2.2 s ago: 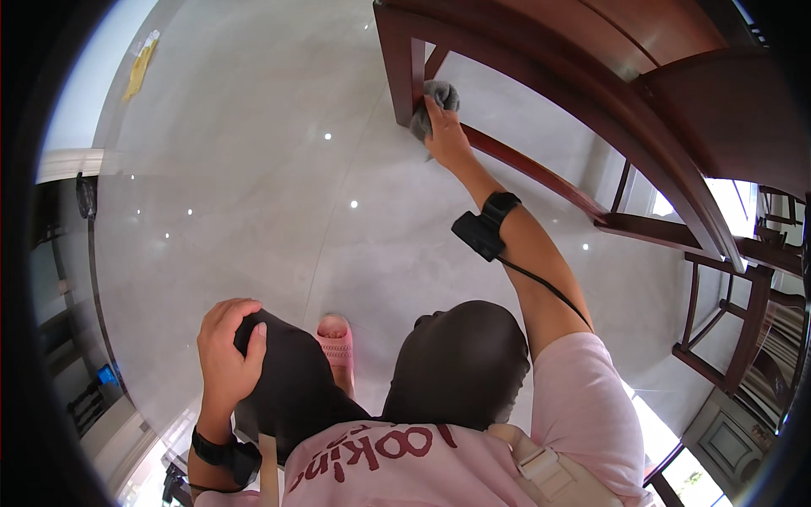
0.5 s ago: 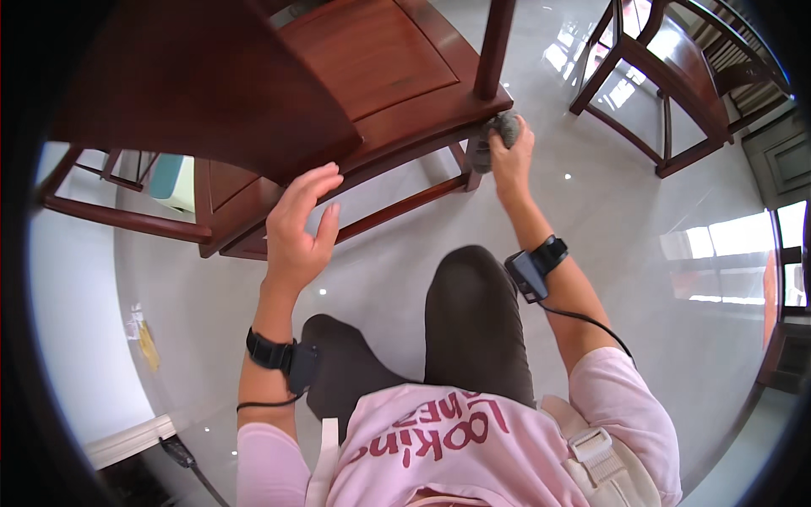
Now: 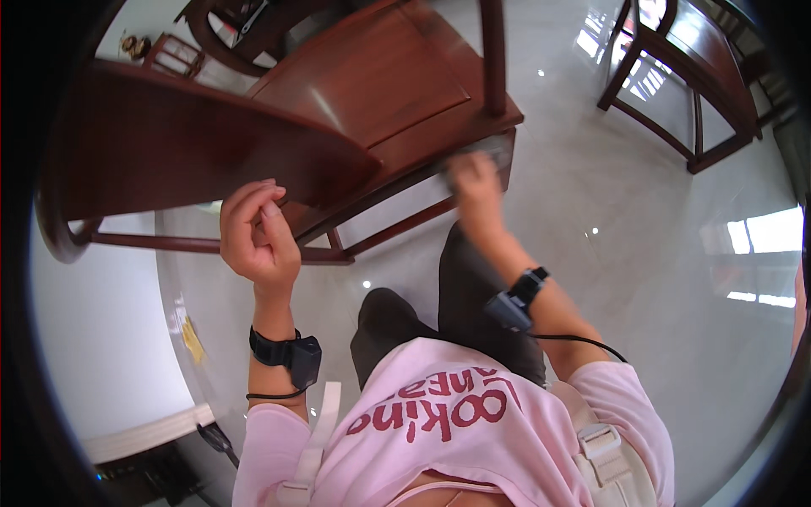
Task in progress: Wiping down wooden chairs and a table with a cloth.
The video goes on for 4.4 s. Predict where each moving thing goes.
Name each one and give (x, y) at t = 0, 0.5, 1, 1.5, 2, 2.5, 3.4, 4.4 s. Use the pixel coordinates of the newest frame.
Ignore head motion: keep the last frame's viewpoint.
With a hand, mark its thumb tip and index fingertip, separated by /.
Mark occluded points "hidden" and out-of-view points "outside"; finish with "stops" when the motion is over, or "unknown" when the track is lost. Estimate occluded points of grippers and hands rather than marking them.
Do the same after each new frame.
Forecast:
gray cleaning cloth: (474, 162) (338, 235) (385, 206) (521, 130) (498, 105) (477, 151) (437, 88) (504, 152)
left hand: (263, 201)/(270, 187) (231, 249)/(234, 241) (242, 227)/(209, 204) (216, 187)/(204, 180) (172, 231)/(200, 204) (134, 307)/(151, 299) (118, 329)/(126, 331) (161, 240)/(183, 236)
right hand: (465, 184)/(455, 160) (344, 253)/(325, 232) (389, 233)/(370, 213) (515, 144)/(519, 118) (500, 123)/(491, 100) (478, 154)/(460, 139) (444, 93)/(433, 88) (517, 160)/(498, 152)

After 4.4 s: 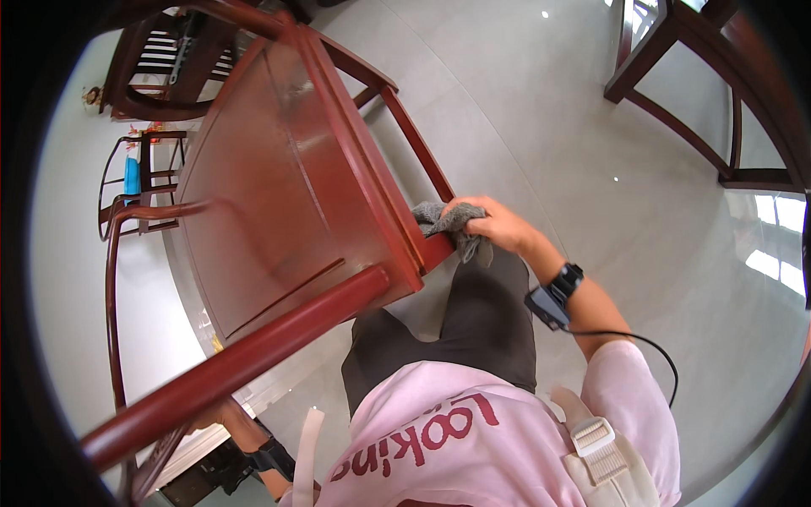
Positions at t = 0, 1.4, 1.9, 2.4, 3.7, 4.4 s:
gray cleaning cloth: (452, 224) (355, 149) (300, 147) (370, 176) (711, 55) (737, 34)
red wooden round-back armchair: (272, 196) (246, 144) (234, 138) (247, 105) stops
left hand: (171, 417)/(181, 402) (150, 322)/(151, 296) (137, 302)/(138, 295) (135, 285)/(145, 267) outside outside
right hand: (470, 234)/(445, 224) (360, 190)/(337, 154) (306, 193)/(279, 165) (368, 189)/(355, 160) (737, 93)/(730, 68) (737, 54)/(734, 44)

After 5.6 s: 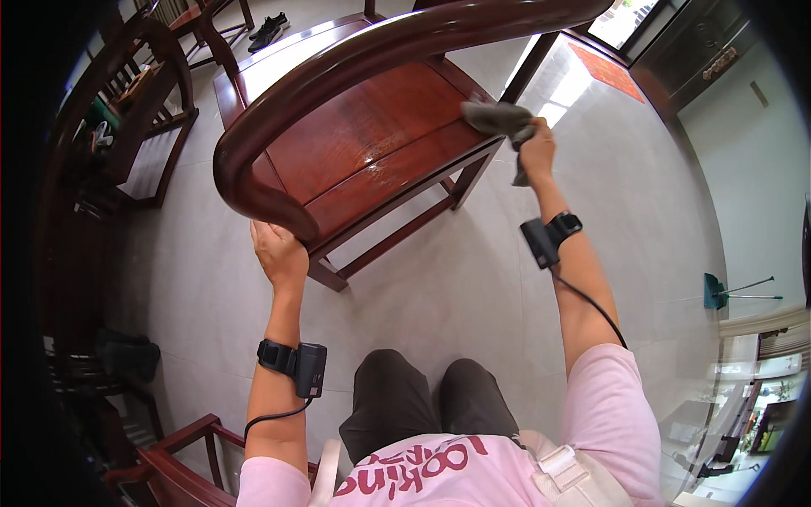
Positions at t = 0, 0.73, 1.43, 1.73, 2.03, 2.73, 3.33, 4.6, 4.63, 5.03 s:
gray cleaning cloth: (506, 129) (563, 60) (323, 126) (376, 160) (319, 185) (336, 181) (279, 96) (336, 161) (335, 161) (319, 156)
left hand: (268, 219)/(267, 211) (270, 212)/(253, 197) (266, 211)/(244, 199) (263, 212)/(240, 199) (266, 212)/(242, 199) (306, 210)/(311, 183) (266, 121)/(259, 104) (323, 208)/(324, 171) (322, 208)/(322, 172) (308, 189)/(301, 155)
right hand: (526, 131)/(524, 116) (596, 54)/(594, 24) (303, 210)/(270, 197) (343, 161)/(337, 128) (343, 145)/(327, 125) (407, 158)/(407, 139) (406, 163)/(400, 134) (414, 165)/(406, 135) (414, 165)/(406, 135) (399, 149)/(400, 116)

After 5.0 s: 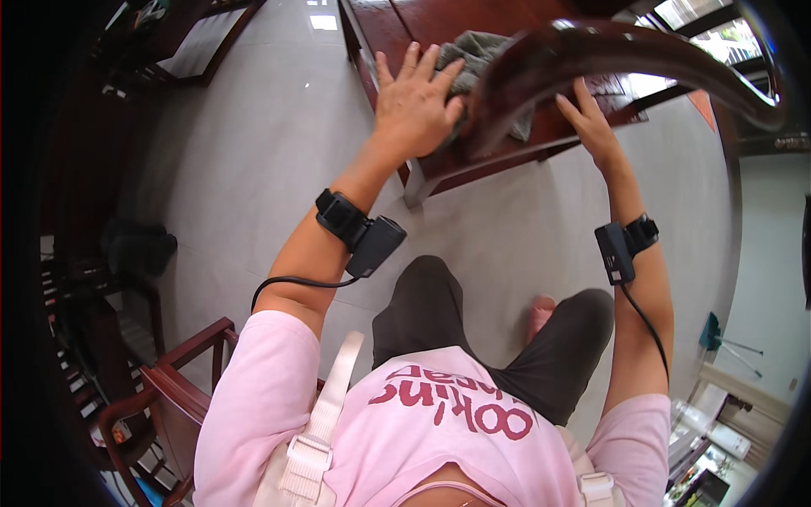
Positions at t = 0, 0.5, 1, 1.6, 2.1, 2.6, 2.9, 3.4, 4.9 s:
gray cleaning cloth: (483, 70) (554, 96) (585, 159) (499, 158) (505, 161) (433, 194) (456, 190) (442, 217) (369, 72)
left hand: (457, 98)/(459, 60) (427, 75)/(419, 37) (411, 88)/(402, 55) (405, 86)/(402, 52) (439, 81)/(429, 48) (448, 90)/(434, 55) (430, 78)/(425, 50) (422, 206)/(422, 192) (375, 99)/(379, 81)
right hand: (559, 97)/(564, 66) (551, 123)/(555, 105) (592, 157)/(594, 159) (513, 161)/(504, 151) (518, 156)/(513, 146) (433, 187)/(425, 177) (463, 186)/(451, 166) (489, 229)/(466, 219) (543, 121)/(538, 89)

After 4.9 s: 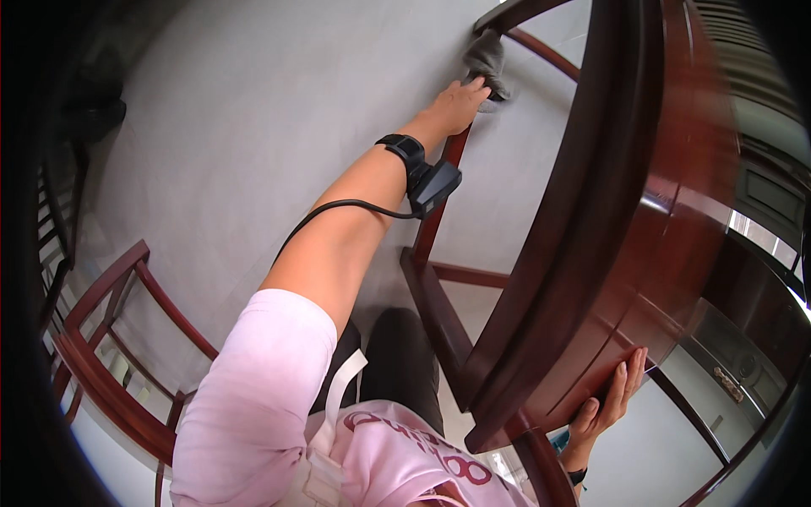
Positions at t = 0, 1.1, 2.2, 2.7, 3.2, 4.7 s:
gray cleaning cloth: (487, 68) (445, 382) (682, 279) (697, 272) (663, 379) (774, 406)
left hand: (463, 105)/(487, 88) (446, 409)/(434, 400) (573, 486)/outside (534, 486)/outside outside unknown
right hand: (595, 399)/(623, 360) (593, 353)/(619, 329) (609, 329)/(634, 288) (674, 286)/(688, 274) (660, 382)/(675, 370) (767, 413)/(778, 398)

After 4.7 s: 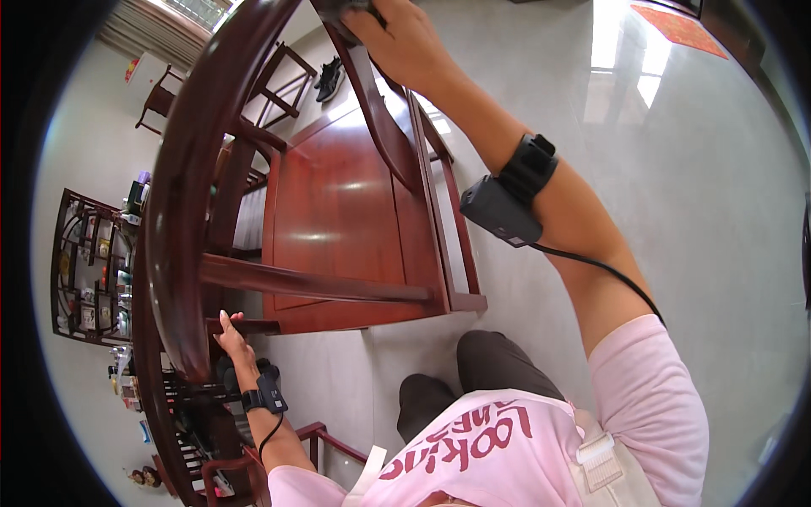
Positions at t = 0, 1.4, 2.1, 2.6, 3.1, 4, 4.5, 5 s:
gray cleaning cloth: (345, 15) (415, 232) (419, 145) (478, 284) (460, 235) (441, 201) (468, 291) (404, 237)
left hand: (222, 311)/(224, 314) (344, 298)/(319, 287) (337, 309)/(317, 294) (334, 303)/(316, 288) (337, 310)/(318, 293) (331, 315)/(312, 301) (332, 294)/(313, 278) (358, 291)/(333, 284)
right hand: (349, 22)/(351, 4) (433, 254)/(414, 231) (421, 162)/(412, 138) (489, 298)/(476, 284) (469, 241)/(459, 241) (449, 210)/(440, 207) (471, 288)/(460, 286) (425, 250)/(407, 236)

